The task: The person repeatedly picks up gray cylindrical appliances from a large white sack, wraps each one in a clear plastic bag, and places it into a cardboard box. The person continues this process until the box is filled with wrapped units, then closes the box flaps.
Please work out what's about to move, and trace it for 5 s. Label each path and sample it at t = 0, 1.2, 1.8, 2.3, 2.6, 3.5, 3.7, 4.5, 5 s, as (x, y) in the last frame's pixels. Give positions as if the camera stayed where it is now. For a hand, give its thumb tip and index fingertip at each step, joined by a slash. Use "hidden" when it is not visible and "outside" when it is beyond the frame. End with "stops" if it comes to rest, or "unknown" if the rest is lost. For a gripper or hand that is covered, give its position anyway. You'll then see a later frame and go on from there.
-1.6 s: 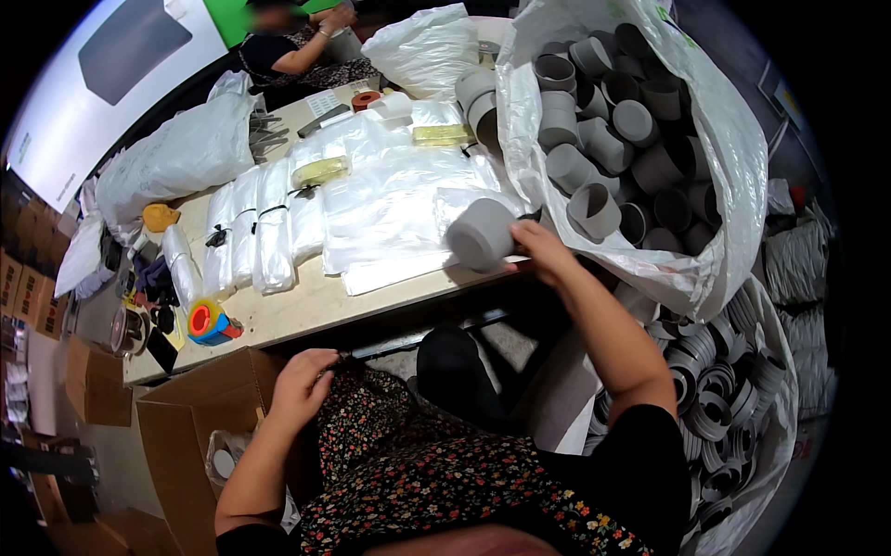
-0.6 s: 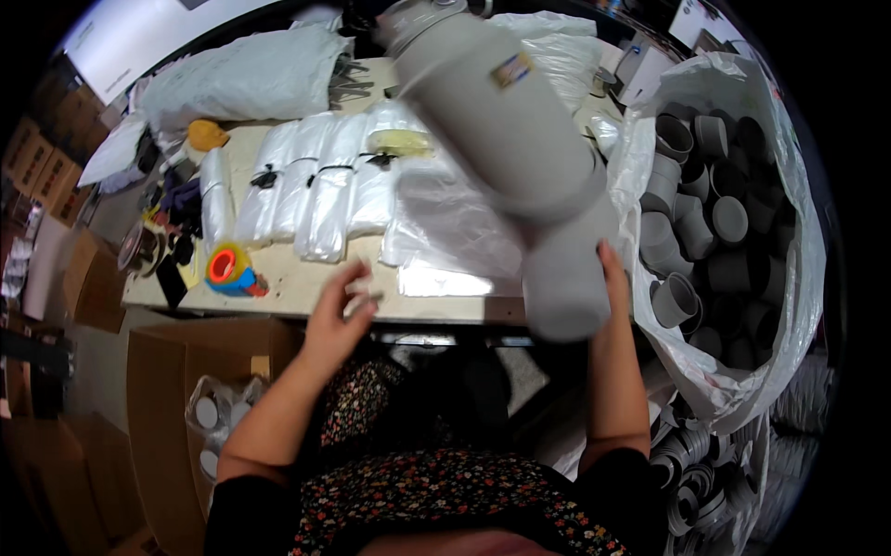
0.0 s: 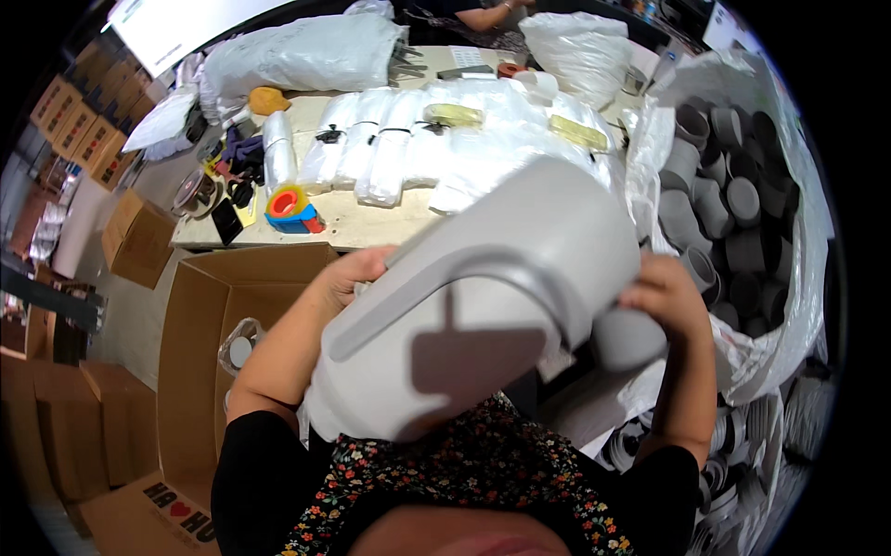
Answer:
gray thermos body: (466, 306) (516, 297) (520, 323) (526, 322) (515, 321) (505, 317) (511, 330) (502, 293) (494, 319)
round gray thermos base: hidden (698, 489) (605, 355) (593, 293) (594, 290) (588, 263) (589, 302) (542, 226) (574, 302)
left hand: (396, 254)/(428, 256) (431, 321)/(430, 291) (431, 351)/(434, 319) (448, 330)/(457, 308) (456, 334)/(463, 308) (452, 343)/(448, 319) (456, 351)/(455, 326) (476, 393)/(495, 362) (459, 280)/(486, 260)
right hand: (621, 296)/(620, 288) (694, 507)/(679, 523) (586, 378)/(606, 343) (597, 352)/(609, 304) (599, 336)/(609, 291) (667, 207)/(634, 178) (593, 212)/(563, 190) (570, 252)/(565, 243) (644, 284)/(616, 300)

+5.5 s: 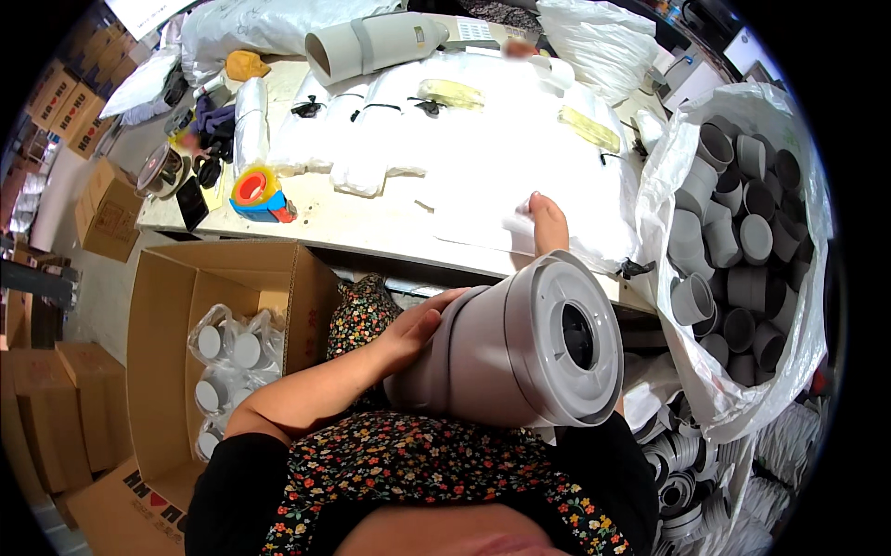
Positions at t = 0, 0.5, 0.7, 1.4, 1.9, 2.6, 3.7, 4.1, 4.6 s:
gray thermos body: (480, 354) (483, 363) (483, 363) (463, 278) (249, 344) (274, 337) (333, 345) (315, 360) hidden
gray cup cap: hidden hidden hidden hidden (220, 489) (249, 326) (311, 320) (294, 331) hidden
round gray thermos base: (568, 338) (577, 352) (577, 352) (505, 181) (231, 230) hidden hidden hidden hidden
clear plastic bag: (515, 215) (527, 219) (543, 245) (463, 260) (257, 338) (279, 330) (339, 353) (317, 366) hidden
left hand: (434, 317)/(476, 297) (524, 254)/(512, 250) (494, 273)/(485, 270) (402, 356)/(404, 332) (184, 379)/(171, 361) (327, 304)/(325, 302) (286, 328)/(286, 337) (251, 325)/(268, 328) (290, 304)/(285, 303)
right hand: (538, 198)/(526, 211) (554, 236)/(544, 250) (636, 295)/(619, 308) (446, 409)/(443, 399) (452, 346)/(442, 334) (449, 369)/(445, 363) (470, 380)/(461, 371) (460, 378)/(452, 368) (462, 367)/(457, 357)

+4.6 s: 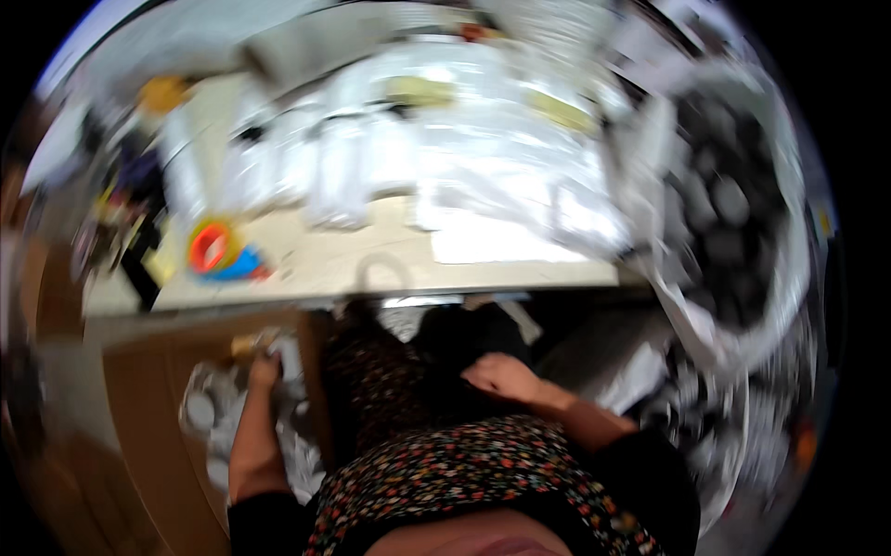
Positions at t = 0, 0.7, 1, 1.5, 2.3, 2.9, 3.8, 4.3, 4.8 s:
gray thermos body: (317, 49) (324, 42) (297, 52) (381, 326) (408, 282) (456, 293) (526, 365) (554, 375) (544, 369)
gray cup cap: (685, 273) (687, 275) (639, 261) (543, 340) (442, 402) (461, 418) hidden hidden hidden
round gray thermos base: hidden hidden hidden hidden hidden hidden (597, 365) (636, 300) (631, 289)
left hand: (272, 349)/(265, 349) (282, 77)/(253, 81) (268, 69)/(271, 69) (217, 309)/(243, 295) (359, 245)/(340, 235) (419, 296)/(415, 274) (465, 407)/(477, 348) (495, 413)/(516, 364) (506, 391)/(506, 340)
right hand: (482, 380)/(474, 372) (688, 294)/(692, 289) (660, 300)/(663, 285) (582, 352)/(532, 328) (595, 421)/(603, 413) (639, 399)/(649, 382) (623, 375)/(614, 349) (678, 355)/(678, 310) (643, 372)/(666, 334)

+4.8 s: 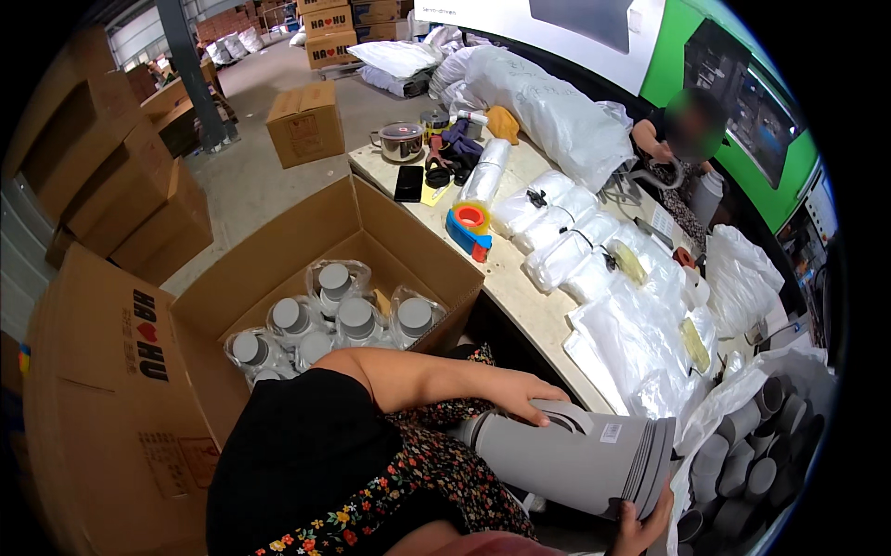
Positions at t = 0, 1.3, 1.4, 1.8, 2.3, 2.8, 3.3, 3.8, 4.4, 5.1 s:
gray thermos body: (564, 456) (555, 453) (554, 455) (545, 445) (600, 417) (631, 385) (587, 396) (592, 408) (592, 408) (390, 285)
round gray thermos base: (650, 468) (650, 450) (650, 448) (650, 428) (632, 480) (606, 471) (632, 452) (634, 461) (634, 461) (502, 240)
clear plastic bag: hidden hidden hidden hidden hidden (610, 371) (622, 339) (653, 355) (581, 413) (415, 297)
left hand: (543, 427)/(564, 408) (535, 424)/(551, 407) (533, 437)/(550, 420) (548, 423)/(558, 409) (562, 412)/(576, 392) (543, 404)/(558, 393) (561, 395)/(570, 384) (633, 363)/(627, 359) (499, 388)/(503, 382) (353, 264)/(355, 247)
right hand: (627, 497)/(659, 482) (640, 473)/(658, 453) (644, 466)/(662, 447) (667, 447)/(661, 431) (676, 462)/(666, 451) (639, 365)/(644, 368) (623, 370)/(611, 377) (664, 417)/(659, 403) (529, 505)/(527, 504) (517, 427)/(513, 422)

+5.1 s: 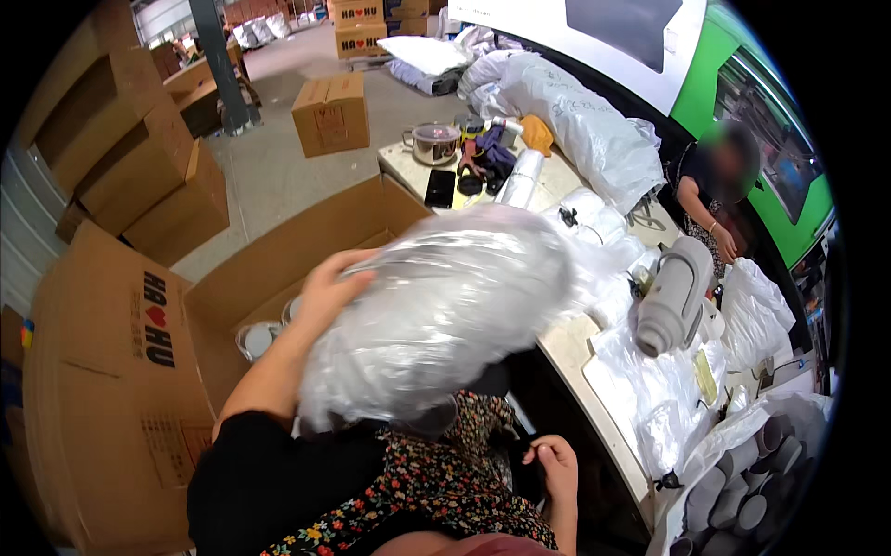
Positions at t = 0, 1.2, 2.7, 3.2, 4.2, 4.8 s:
gray thermos body: (439, 320) (364, 264) (397, 299) (403, 304) stops
gray cup cap: (434, 417) (497, 365) (404, 290) stops
clear plastic bag: (445, 317) (360, 271) (396, 284) (405, 308) stops
gray thermos body: (674, 295) (674, 295) (673, 310) (678, 312) (557, 368) (596, 377)
gray cup cap: hidden hidden hidden hidden (706, 481) (569, 477)
left hand: (384, 279)/(385, 259) (424, 283)/(426, 283) (409, 319)/(409, 299) (494, 318)/(501, 294) (509, 349)/(512, 354) (541, 345)/(543, 355)
right hand: (533, 450)/(529, 444) (498, 406)/(508, 390) (666, 344)/(689, 359) (655, 351)/(645, 352) (701, 482)/(722, 461) (562, 510)/(592, 495)

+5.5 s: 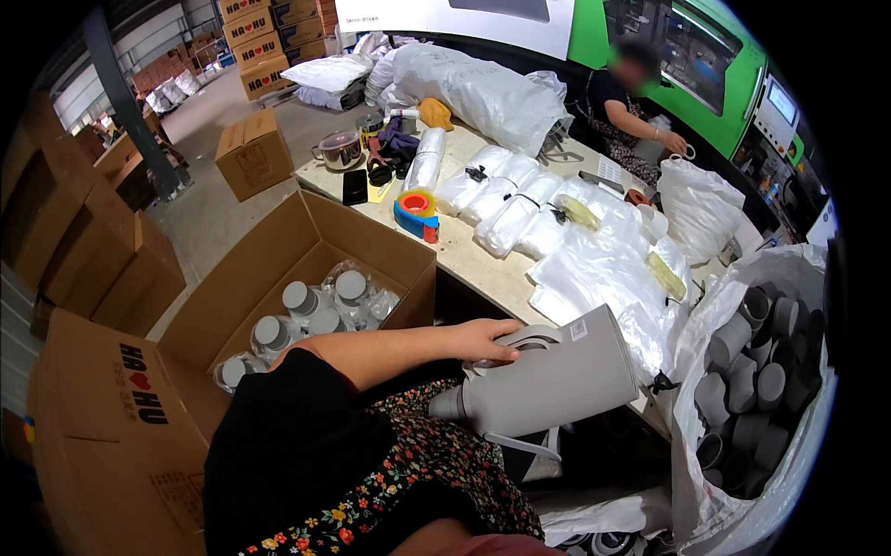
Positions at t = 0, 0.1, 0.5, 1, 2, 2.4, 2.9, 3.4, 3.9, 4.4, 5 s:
gray thermos body: (550, 378) (549, 378) (562, 379) (562, 387) (558, 367) (561, 392) (574, 365) (563, 371) stops
round gray thermos base: hidden hidden hidden (629, 387) (616, 348) (630, 392) (629, 389) (624, 387) (625, 374) stops
clear plastic bag: hidden hidden hidden hidden hidden hidden hidden (592, 311) (574, 297) (604, 278) (609, 287)
left hand: (518, 360)/(524, 343) (514, 359)/(521, 341) (510, 365)/(517, 349) (504, 378)/(523, 353) (502, 430)/(514, 408) (528, 380)/(541, 353) (508, 329)/(510, 308) (528, 355)/(548, 339) (565, 319)/(570, 319) (609, 302)/(600, 302) (612, 301)/(606, 300)
right hand: (542, 460)/(556, 441) (556, 466)/(569, 447) (638, 548)/(649, 543) (614, 427)/(642, 392) (621, 374)/(626, 355) (669, 335)/(654, 332) (644, 371)/(622, 339) (613, 302)/(613, 298) (600, 304)/(596, 309) (618, 305)/(613, 304) (628, 315)/(624, 317)

